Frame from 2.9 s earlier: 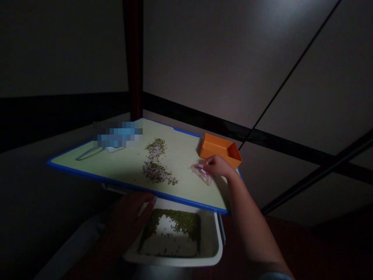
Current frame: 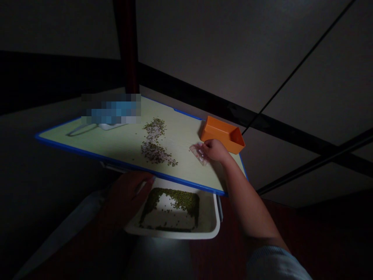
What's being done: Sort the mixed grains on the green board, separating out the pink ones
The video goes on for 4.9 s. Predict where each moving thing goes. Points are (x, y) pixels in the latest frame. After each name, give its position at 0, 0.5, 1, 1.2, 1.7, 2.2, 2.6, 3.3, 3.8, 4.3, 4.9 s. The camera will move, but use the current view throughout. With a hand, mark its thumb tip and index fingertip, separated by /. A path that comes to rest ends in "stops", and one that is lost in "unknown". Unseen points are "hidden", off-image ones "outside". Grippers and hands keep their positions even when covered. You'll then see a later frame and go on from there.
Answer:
pink translucent protractor: (199, 153) (194, 161) (191, 166) (192, 165) (195, 160) (195, 154) (190, 156) (188, 161) (189, 167) (190, 172) (190, 167)
right hand: (200, 144)/(204, 154) (191, 156)/(202, 160) (188, 160)/(198, 166) (190, 157)/(197, 164) (195, 153)/(202, 160) (196, 147)/(201, 154) (189, 149)/(194, 153) (185, 154)/(193, 158) (184, 162)/(194, 164) (187, 168)/(195, 171) (188, 161)/(196, 166)

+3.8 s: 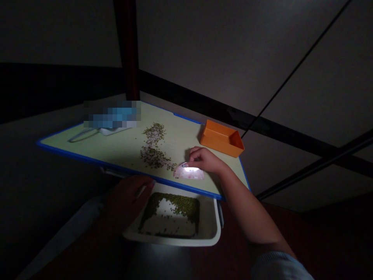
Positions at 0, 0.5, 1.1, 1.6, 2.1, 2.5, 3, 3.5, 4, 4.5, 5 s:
pink translucent protractor: (189, 171) (189, 177) (190, 171) (188, 175) (182, 173) (178, 176) (184, 171) (191, 167) (189, 169) (193, 163) (192, 161)
right hand: (183, 167)/(194, 168) (187, 172)/(195, 175) (187, 165)/(196, 170) (185, 169)/(194, 173) (179, 166)/(190, 171) (173, 168)/(186, 171) (180, 163)/(191, 170) (187, 158)/(195, 165) (185, 161)/(194, 169) (191, 154)/(199, 161) (191, 152)/(198, 160)

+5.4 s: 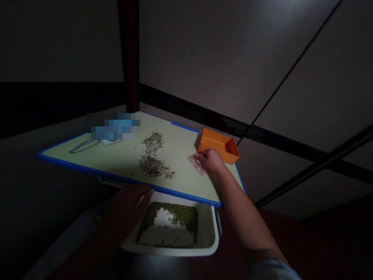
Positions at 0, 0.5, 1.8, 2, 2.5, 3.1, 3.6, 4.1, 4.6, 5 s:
pink translucent protractor: (197, 163) (187, 170) (188, 166) (185, 169) (193, 172) (195, 177) (195, 177) (196, 175) (196, 175) (198, 169)
right hand: (198, 155)/(202, 162) (186, 161)/(194, 168) (188, 158)/(194, 165) (183, 161)/(191, 168) (188, 164)/(197, 170) (191, 170)/(196, 175) (191, 171)/(196, 175) (194, 168)/(199, 173) (193, 169)/(198, 173) (196, 161)/(203, 166)

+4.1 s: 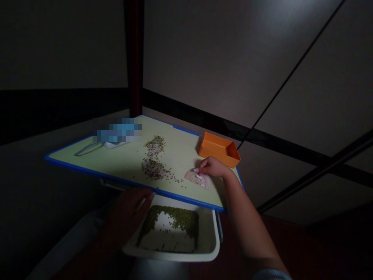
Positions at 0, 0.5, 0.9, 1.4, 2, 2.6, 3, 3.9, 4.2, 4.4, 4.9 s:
pink translucent protractor: (198, 178) (197, 178) (199, 172) (195, 177) (196, 179) (194, 181) (192, 180) (189, 183) (187, 185) (187, 187) (186, 190)
right hand: (195, 171)/(200, 177) (194, 172)/(199, 177) (198, 164)/(204, 170) (192, 171)/(198, 176) (193, 173)/(198, 177) (191, 175)/(197, 179) (190, 174)/(196, 178) (186, 176)/(193, 180) (183, 179)/(192, 183) (183, 181)/(191, 184) (182, 183)/(192, 186)

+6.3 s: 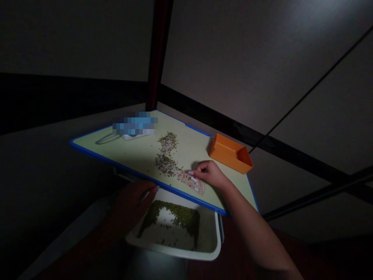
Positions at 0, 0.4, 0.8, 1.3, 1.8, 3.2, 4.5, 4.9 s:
pink translucent protractor: (192, 181) (192, 182) (189, 180) (183, 180) (200, 170) (206, 181) (202, 185) (200, 188)
left hand: (157, 190)/(157, 190) (157, 191)/(157, 190) (156, 194)/(157, 192) (153, 195)/(154, 180) (157, 193)/(150, 166) (155, 193)/(154, 167) (155, 192)/(150, 166) (155, 192)/(151, 166)
right hand: (188, 174)/(199, 178) (190, 173)/(199, 180) (186, 173)/(197, 178) (177, 173)/(190, 177) (199, 162)/(205, 169) (201, 175)/(205, 178) (197, 178)/(201, 181) (195, 181)/(201, 184)

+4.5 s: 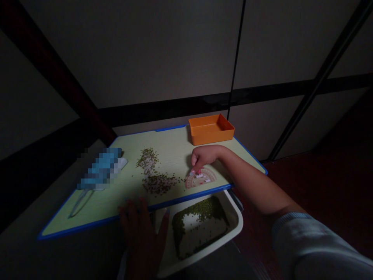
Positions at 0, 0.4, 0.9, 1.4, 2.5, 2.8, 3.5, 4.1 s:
pink translucent protractor: (200, 177) (200, 181) (200, 179) (201, 175) (204, 162) (203, 162) (203, 164) (201, 165)
left hand: (163, 214)/(142, 197) (164, 214)/(142, 197) (164, 213)/(143, 196) (164, 213)/(144, 196) (163, 213)/(143, 195) (161, 215)/(146, 195) (162, 217)/(150, 196) (159, 217)/(147, 196)
right hand: (192, 176)/(198, 174) (191, 179)/(199, 177) (194, 176)/(198, 174) (198, 170)/(201, 168) (203, 158)/(205, 157) (201, 157)/(204, 157) (200, 160)/(203, 159) (199, 161)/(201, 160)

